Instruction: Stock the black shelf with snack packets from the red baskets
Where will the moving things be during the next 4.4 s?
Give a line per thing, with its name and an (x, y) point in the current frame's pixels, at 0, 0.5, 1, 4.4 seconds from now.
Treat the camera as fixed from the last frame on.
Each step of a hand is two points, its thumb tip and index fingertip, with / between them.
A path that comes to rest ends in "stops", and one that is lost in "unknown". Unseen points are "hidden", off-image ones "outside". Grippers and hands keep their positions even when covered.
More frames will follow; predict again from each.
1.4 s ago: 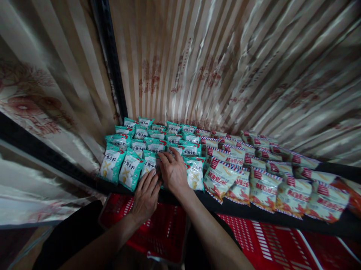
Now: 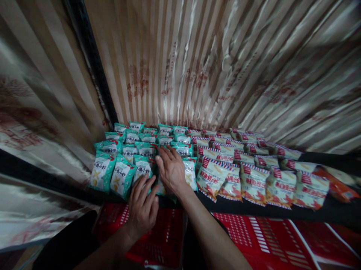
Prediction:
teal snack packet: (162, 181) (173, 178) stops
right hand: (158, 158)/(157, 150) (180, 155)/(174, 151) (183, 151)/(176, 145) (155, 122)/(157, 134)

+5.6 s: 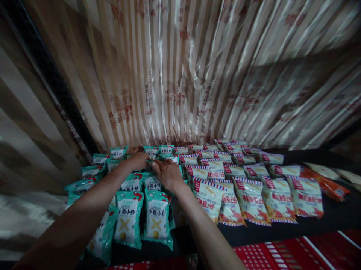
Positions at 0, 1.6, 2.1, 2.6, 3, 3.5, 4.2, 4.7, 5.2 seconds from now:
teal snack packet: (102, 234) (102, 234) (102, 234) (102, 234) (102, 234) (102, 234) (93, 236) (95, 221) (97, 220)
teal snack packet: (128, 220) (128, 220) (128, 220) (128, 220) (128, 220) (128, 220) (122, 228) (123, 218) (124, 214)
teal snack packet: (157, 219) (157, 219) (157, 219) (157, 219) (153, 210) (152, 214) (152, 223) stops
left hand: (149, 163)/(150, 164) (157, 160)/(156, 164) (159, 178)/(161, 181) (159, 177)/(160, 179) (180, 233)/(183, 218) (174, 224)/(177, 211) (98, 266)/(101, 250) (108, 242)/(98, 230) (117, 234)/(111, 217)
right hand: (152, 164)/(154, 164) (171, 161)/(163, 170) (165, 176)/(164, 186) (169, 175)/(165, 185) (180, 172)/(171, 181) (184, 175)/(175, 174) (127, 264)/(120, 251) (121, 252)/(115, 237) (123, 247)/(117, 233)

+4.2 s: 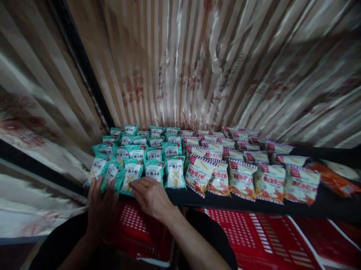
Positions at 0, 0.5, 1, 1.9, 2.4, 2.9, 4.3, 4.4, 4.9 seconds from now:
left hand: (116, 192)/(118, 181) (122, 184)/(116, 173) (128, 181)/(125, 168) (132, 182)/(134, 171) (135, 185)/(137, 174) (156, 203)/(166, 195) (161, 202)/(168, 195) (166, 204)/(172, 197) (171, 200)/(176, 192)
right hand: (134, 192)/(130, 186) (130, 188)/(127, 180) (132, 187)/(128, 179) (166, 168)/(161, 161) (174, 172)/(168, 164) (170, 175)/(165, 167) (175, 169)/(173, 162) (176, 169)/(174, 161) (180, 167)/(176, 158)

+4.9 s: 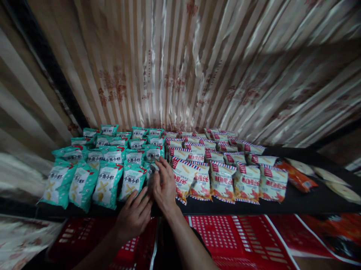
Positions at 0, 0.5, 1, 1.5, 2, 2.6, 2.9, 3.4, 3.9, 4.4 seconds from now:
right hand: (158, 173)/(155, 162) (156, 149)/(153, 145) (152, 147)/(152, 147) (161, 138)/(159, 138) (159, 136)/(158, 136) (153, 133)/(155, 136) (160, 125)/(158, 125) unknown

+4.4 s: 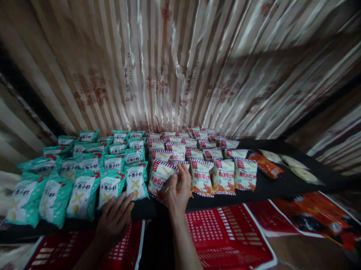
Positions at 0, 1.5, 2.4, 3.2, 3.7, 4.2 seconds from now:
left hand: (128, 213)/(135, 205) (156, 197)/(161, 187) (153, 165)/(159, 161) (155, 153)/(157, 150) stops
right hand: (175, 175)/(177, 165) (170, 153)/(168, 149) (171, 154)/(165, 156) (167, 153)/(161, 155) (165, 153)/(159, 157) (169, 150)/(163, 151)

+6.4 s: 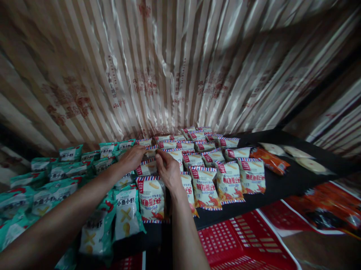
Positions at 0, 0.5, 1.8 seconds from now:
left hand: (142, 155)/(148, 156) (143, 151)/(144, 151) (156, 146)/(154, 148)

